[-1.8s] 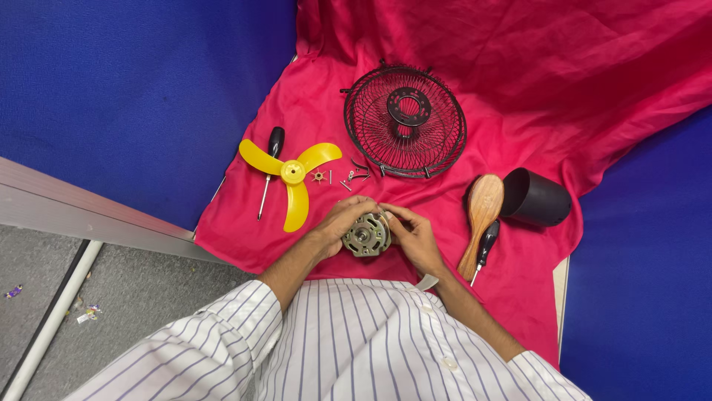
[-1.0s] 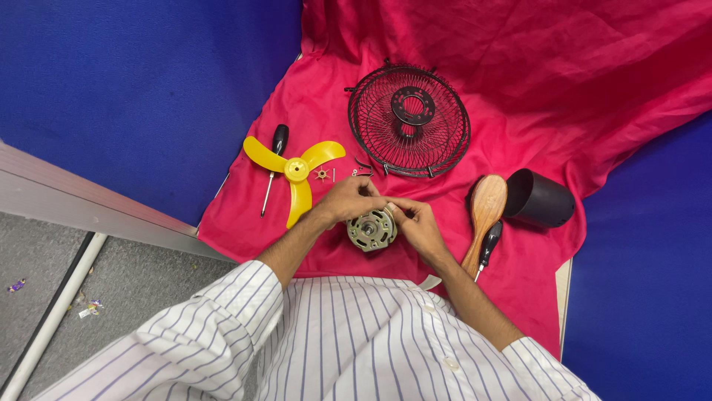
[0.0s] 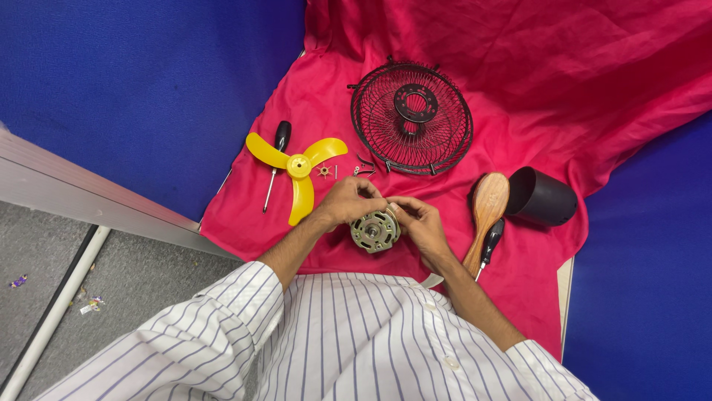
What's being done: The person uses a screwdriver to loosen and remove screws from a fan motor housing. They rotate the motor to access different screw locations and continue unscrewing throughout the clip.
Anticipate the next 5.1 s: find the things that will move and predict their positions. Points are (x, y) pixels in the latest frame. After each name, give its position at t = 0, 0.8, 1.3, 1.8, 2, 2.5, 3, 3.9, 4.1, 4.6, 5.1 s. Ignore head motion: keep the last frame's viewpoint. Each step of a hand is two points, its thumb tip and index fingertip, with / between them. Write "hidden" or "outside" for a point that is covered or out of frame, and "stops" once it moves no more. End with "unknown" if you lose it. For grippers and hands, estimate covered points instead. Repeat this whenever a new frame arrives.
metal fan motor: (375, 231) (386, 229) (394, 230) (395, 233) (396, 235) (397, 234) (397, 233) (394, 231) (393, 232) (395, 238) (390, 244)
left hand: (381, 206)/(376, 203) (401, 225)/(399, 206) (398, 242)/(405, 212) (397, 245)/(401, 219) (397, 246)/(402, 218) (399, 246)/(402, 220) (398, 245)/(399, 222) (395, 245)/(398, 226) (393, 243)/(400, 225) (395, 244)/(398, 228) (395, 238)/(407, 227)
right hand: (393, 206)/(387, 201) (408, 208)/(408, 213) (411, 215)/(412, 217) (408, 221)/(406, 220) (413, 222)/(409, 223) (413, 218)/(411, 222) (416, 221)/(412, 222) (414, 226)/(411, 220) (414, 231)/(414, 223) (410, 232)/(409, 223) (417, 239)/(418, 227)

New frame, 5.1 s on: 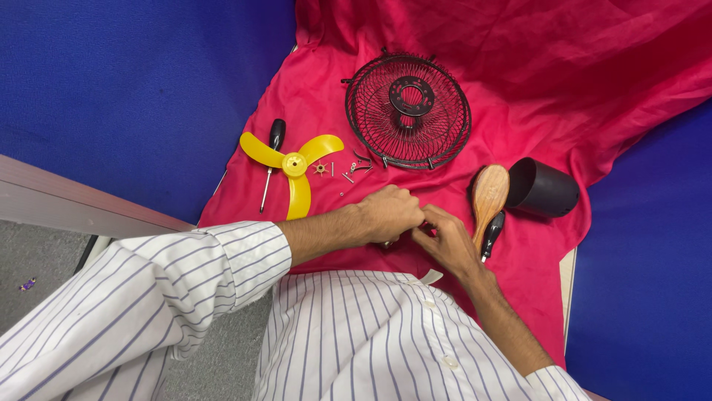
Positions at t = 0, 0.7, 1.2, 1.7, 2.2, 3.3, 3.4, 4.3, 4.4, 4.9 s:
metal fan motor: (389, 238) (392, 236) (396, 232) (393, 235) (390, 238) (391, 235) (392, 234) (394, 227) (394, 225) (391, 220)
left hand: (395, 233)/(406, 221) (395, 240)/(400, 220) (394, 241)/(395, 224) (392, 231)/(402, 222) (388, 237)/(408, 224) (389, 236)/(392, 225) (388, 235)/(391, 225) (394, 237)/(402, 213) (393, 234)/(401, 211) (393, 239)/(398, 198)
right hand: (416, 233)/(417, 221) (413, 227)/(419, 221) (412, 223)/(407, 222) (411, 229)/(408, 222) (412, 225)/(411, 220) (411, 223)/(413, 212) (407, 221)/(403, 218) (410, 220)/(411, 215) (408, 223)/(411, 217) (410, 223)/(408, 221)

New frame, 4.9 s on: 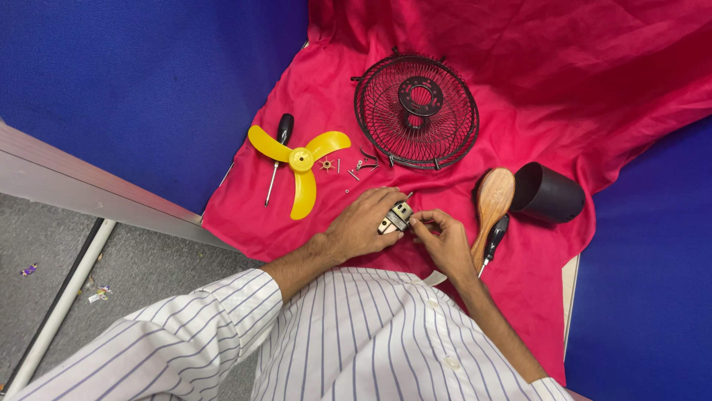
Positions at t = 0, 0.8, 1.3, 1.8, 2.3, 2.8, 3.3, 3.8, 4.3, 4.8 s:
metal fan motor: (395, 218) (394, 223) (395, 223) (396, 220) (412, 233) (417, 229) (416, 220) stops
black-handled screwdriver: (493, 245) (493, 245) (493, 245) (493, 245) (493, 245) (493, 245) (493, 245) (496, 246) (527, 197) (474, 201)
left hand: (396, 238)/(403, 197) (393, 243)/(405, 201) (395, 244)/(402, 203) (401, 227)/(408, 207) (404, 211)/(398, 206) (403, 207)/(398, 211) (396, 202)/(397, 212) stops
right hand: (414, 222)/(412, 220) (411, 225)/(409, 219) (411, 227)/(411, 222) (417, 223)/(416, 213) (404, 234)/(415, 205) (404, 232)/(422, 204) (439, 208)/(443, 192) (492, 250)/(514, 239) (520, 198)/(556, 177) (468, 207)/(518, 186)

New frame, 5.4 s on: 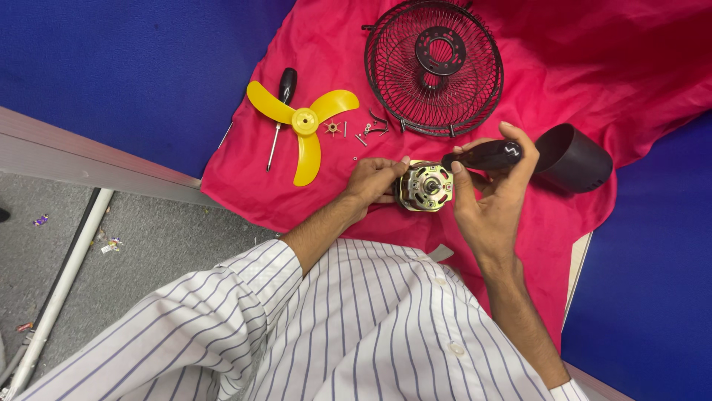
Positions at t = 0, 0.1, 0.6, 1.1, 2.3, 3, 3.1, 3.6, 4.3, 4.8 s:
black-handled screwdriver: (468, 159) (466, 158) (460, 143) (465, 135) (506, 183) (503, 200) (500, 199) stops
left hand: (405, 159)/(405, 174) (405, 158)/(406, 175) (403, 154)/(403, 176) (410, 152)/(406, 174) (422, 162)/(408, 166) stops
right hand: (454, 167)/(503, 127) (450, 165)/(497, 123) (442, 151)/(496, 91) (441, 129)/(481, 90) (528, 175)/(566, 171) (524, 200)/(559, 199) (518, 199)/(554, 197) (510, 200)/(548, 194) (504, 201)/(540, 193) (507, 213)/(535, 197)

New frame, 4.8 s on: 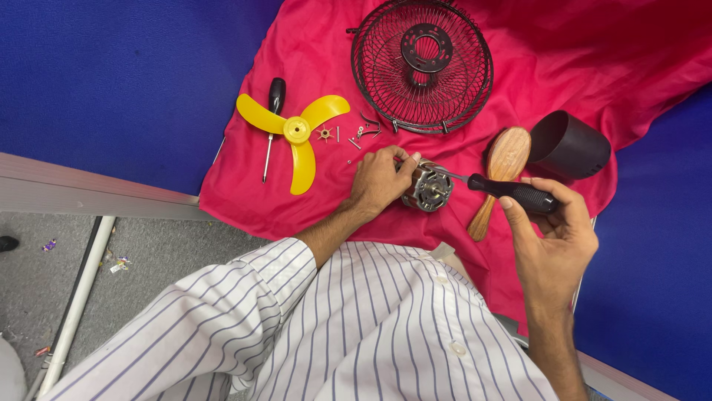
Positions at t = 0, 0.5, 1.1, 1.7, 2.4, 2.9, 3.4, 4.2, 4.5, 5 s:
left hand: (418, 158)/(405, 162) (420, 160)/(411, 167) (419, 156)/(408, 166) (414, 151)/(405, 156) (410, 152)/(404, 158) (412, 153)/(385, 166) (407, 158)/(400, 158) (408, 155)/(405, 162) (407, 151)/(406, 157) (414, 162)/(403, 155)
right hand: (506, 201)/(533, 182) (495, 192)/(511, 195) (500, 222)/(469, 187) (490, 195)/(486, 190) (490, 210)/(485, 183) (489, 215)/(479, 189) (491, 216)/(483, 187) (490, 212)/(485, 188) (478, 208)/(483, 185) (485, 205)/(480, 192)

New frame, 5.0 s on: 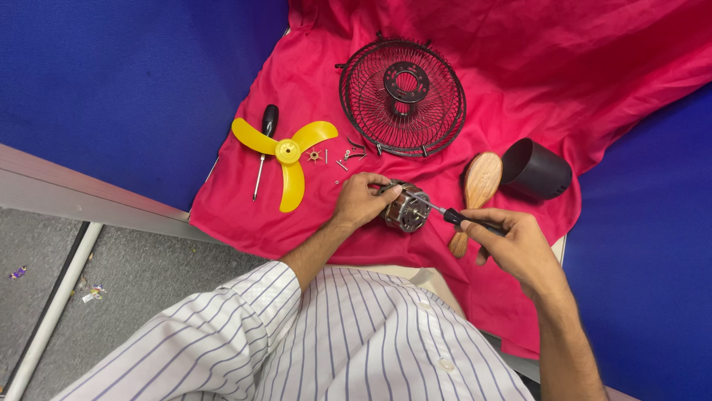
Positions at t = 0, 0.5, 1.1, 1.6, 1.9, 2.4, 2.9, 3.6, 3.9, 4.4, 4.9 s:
right hand: (464, 228)/(458, 217) (484, 209)/(478, 217) (465, 223)/(478, 214) (464, 241)/(480, 219) (472, 228)/(481, 215) (470, 241)/(483, 233) (481, 225)/(490, 243) (474, 238)/(494, 214) (488, 226)/(492, 243) (475, 227)/(480, 235) (490, 218)/(487, 225)

